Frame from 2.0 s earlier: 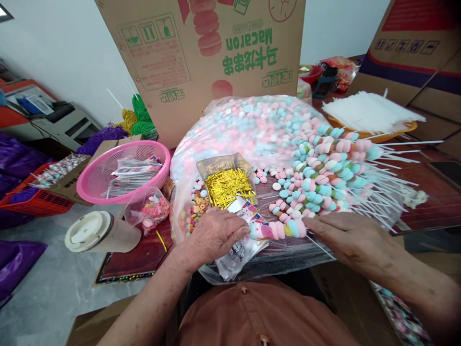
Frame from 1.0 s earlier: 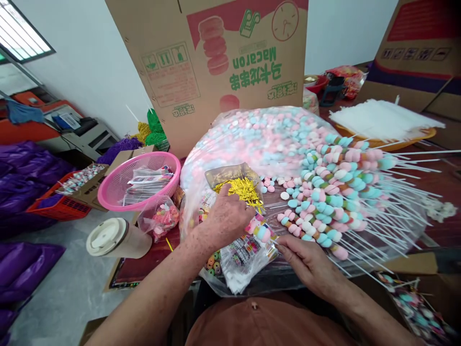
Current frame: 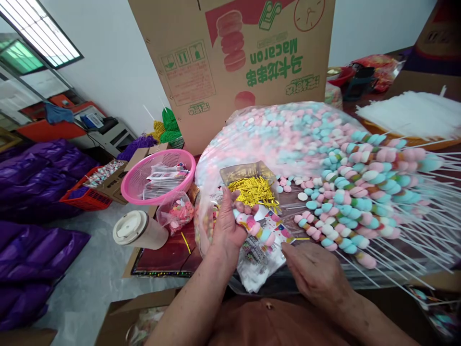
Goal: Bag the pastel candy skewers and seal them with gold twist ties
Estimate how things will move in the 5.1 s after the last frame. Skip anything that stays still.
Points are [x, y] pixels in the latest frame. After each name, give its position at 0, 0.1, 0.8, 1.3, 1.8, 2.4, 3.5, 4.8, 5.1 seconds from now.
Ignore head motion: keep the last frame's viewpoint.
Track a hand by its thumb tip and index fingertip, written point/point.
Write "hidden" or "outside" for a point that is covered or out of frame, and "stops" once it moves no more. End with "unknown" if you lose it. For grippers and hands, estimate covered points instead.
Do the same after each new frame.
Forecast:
pastel candy skewer: [258, 230] [260, 229] [267, 226] [261, 222] [257, 226] [257, 225] [257, 223] [244, 212] [243, 204]
clear printed candy bag: [254, 226] [255, 226] [257, 221] [255, 218] [253, 224] [253, 222] [251, 220] [241, 210] [243, 204]
left hand: [224, 188]/[239, 195] [224, 188]/[242, 195] [228, 186]/[243, 197] [237, 192]/[252, 205] [225, 188]/[237, 189] [230, 190]/[245, 201] [225, 188]/[238, 197] [246, 196]/[256, 214] [288, 264]/[286, 259]
right hand: [292, 255]/[280, 249] [293, 252]/[280, 247] [299, 247]/[286, 239] [294, 245]/[283, 238] [286, 246]/[278, 246] [285, 246]/[277, 246] [292, 245]/[283, 239] [269, 239]/[267, 251] [273, 229]/[273, 242]

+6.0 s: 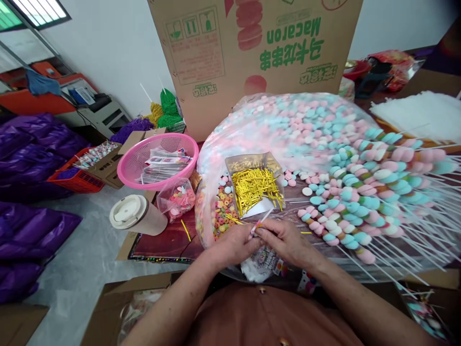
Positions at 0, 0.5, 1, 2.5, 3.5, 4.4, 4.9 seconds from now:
pastel candy skewer: [251, 235] [242, 262] hidden [252, 228] [250, 245] [257, 221] [241, 218]
clear printed candy bag: [251, 235] [242, 262] hidden [252, 228] [250, 245] [257, 221] [241, 218]
gold twist tie: [234, 220] [234, 220] [240, 219] [266, 217] [256, 220] [265, 206] [251, 223]
left hand: [263, 240]/[261, 242] [267, 262]/[263, 267] [247, 235]/[254, 231] [262, 207]/[262, 209] [257, 220]/[257, 229] [241, 206]/[244, 203] [253, 223]/[272, 228]
right hand: [258, 229]/[258, 239] [271, 252]/[263, 252] [290, 254]/[287, 260] [261, 220]/[266, 222] [257, 220]/[244, 200] [263, 226]/[263, 233] [251, 223]/[257, 239]

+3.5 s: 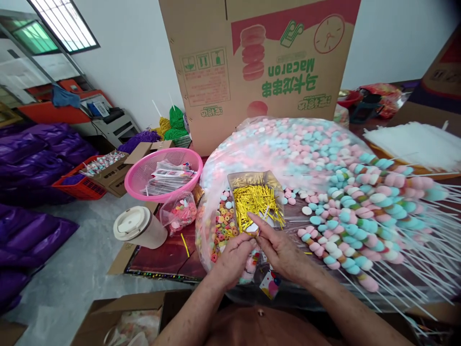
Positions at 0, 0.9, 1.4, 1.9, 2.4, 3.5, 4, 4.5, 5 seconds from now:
pastel candy skewer: [250, 264] [256, 240] [242, 235] [340, 252] hidden hidden hidden hidden hidden
clear printed candy bag: [250, 264] [256, 240] [242, 235] [340, 252] hidden hidden hidden hidden hidden
gold twist tie: [256, 237] [265, 224] [251, 241] hidden hidden hidden hidden hidden hidden
pastel candy skewer: hidden hidden hidden hidden hidden hidden [417, 238] [314, 214] [320, 240]
clear printed candy bag: hidden hidden hidden hidden [274, 250] [287, 239] [290, 246] [284, 244] [274, 244]
left hand: [257, 238]/[257, 248] [242, 223]/[245, 220] [253, 242]/[272, 247] [298, 279]/[288, 285] [267, 263]/[260, 260] [284, 245]/[282, 257] [281, 254]/[288, 253] [276, 253]/[273, 260] [257, 242]/[263, 244]
right hand: [257, 239]/[245, 217] [263, 245]/[263, 252] [251, 241]/[257, 258] [335, 267]/[328, 257] unknown

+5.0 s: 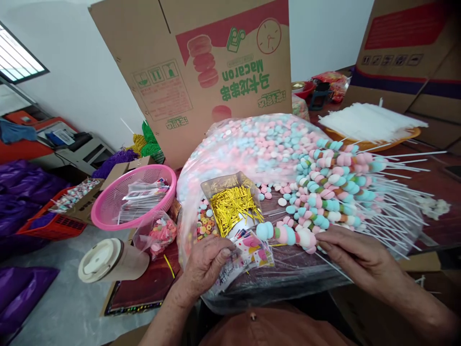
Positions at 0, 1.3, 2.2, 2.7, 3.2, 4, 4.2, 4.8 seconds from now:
pastel candy skewer: [287, 235] [235, 233] [240, 253] [239, 254] [227, 280] [201, 261] [200, 264] [219, 256]
clear printed candy bag: [245, 250] [235, 233] [240, 253] [239, 254] [227, 280] [201, 261] [200, 264] [219, 256]
gold twist tie: hidden hidden hidden hidden hidden hidden [234, 200] [233, 220]
left hand: [227, 252]/[236, 251] [229, 211]/[236, 217] [239, 257]/[235, 252] [246, 251]/[249, 264] [246, 256]/[247, 275] [204, 251]/[208, 255] [205, 246]/[208, 251] [222, 235]/[223, 236]
right hand: [326, 247]/[313, 241] [259, 251]/[253, 259] [273, 245]/[280, 260] [251, 242]/[251, 244] [246, 247]/[237, 246] [231, 216]/[232, 221] [238, 211]/[237, 216] [235, 220]/[234, 226]

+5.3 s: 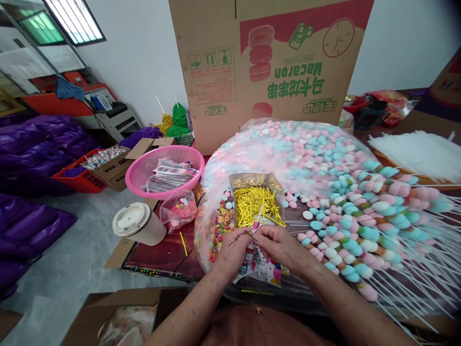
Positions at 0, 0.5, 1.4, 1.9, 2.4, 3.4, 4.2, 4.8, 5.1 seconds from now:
pastel candy skewer: [249, 255] [249, 280] [243, 241] [307, 237] hidden hidden hidden hidden hidden
clear printed candy bag: [249, 255] [249, 280] [243, 241] [307, 237] hidden hidden hidden hidden hidden
gold twist tie: [251, 233] [258, 252] [256, 245] hidden hidden hidden hidden hidden hidden
pastel candy skewer: hidden hidden hidden hidden hidden hidden [365, 241] [352, 251] [329, 261]
clear printed candy bag: hidden hidden hidden hidden [272, 247] [293, 252] [286, 242] [293, 239] [288, 244]
left hand: [252, 236]/[257, 239] [259, 256]/[261, 256] [255, 246]/[269, 256] [288, 254]/[281, 259] [266, 254]/[260, 254] [302, 265]/[290, 256] [291, 253]/[282, 265] [277, 239]/[277, 242] [280, 235]/[272, 238]
right hand: [251, 234]/[262, 250] [258, 257]/[259, 273] [250, 243]/[256, 256] [314, 257]/[305, 244] unknown

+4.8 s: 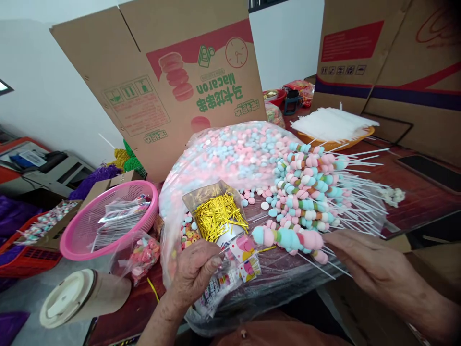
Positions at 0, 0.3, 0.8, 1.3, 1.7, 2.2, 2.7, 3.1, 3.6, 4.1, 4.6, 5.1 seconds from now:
pastel candy skewer: [287, 238] [276, 254] [270, 256] [239, 242] [215, 239] [209, 237] [222, 264] [224, 269] [214, 308] [197, 297] [183, 289] [185, 286]
clear printed candy bag: [236, 250] [234, 257] [238, 251] [221, 235] [214, 238] [209, 237] [222, 264] [224, 269] [214, 308] [197, 297] [183, 289] [185, 286]
gold twist tie: hidden hidden hidden hidden hidden hidden hidden hidden hidden hidden [217, 227] [199, 235]
left hand: [218, 258]/[225, 259] [221, 253]/[221, 256] [229, 244]/[223, 249] [194, 213]/[196, 201] [218, 221]/[223, 232] [221, 245]/[235, 257] [235, 271]/[227, 262] [237, 263]/[240, 273] [238, 274]/[234, 296] [225, 294]/[232, 291] [185, 264]/[187, 263] [188, 260]/[189, 261]
right hand: [342, 252]/[322, 244] [328, 262]/[306, 260] [320, 263]/[303, 260] [268, 265]/[265, 275] [242, 259]/[237, 268] [249, 256]/[248, 268] [252, 255]/[261, 271] [237, 256]/[238, 257] [238, 268]/[218, 267] [235, 297]/[241, 306] [211, 223]/[215, 225] [206, 239]/[202, 237]

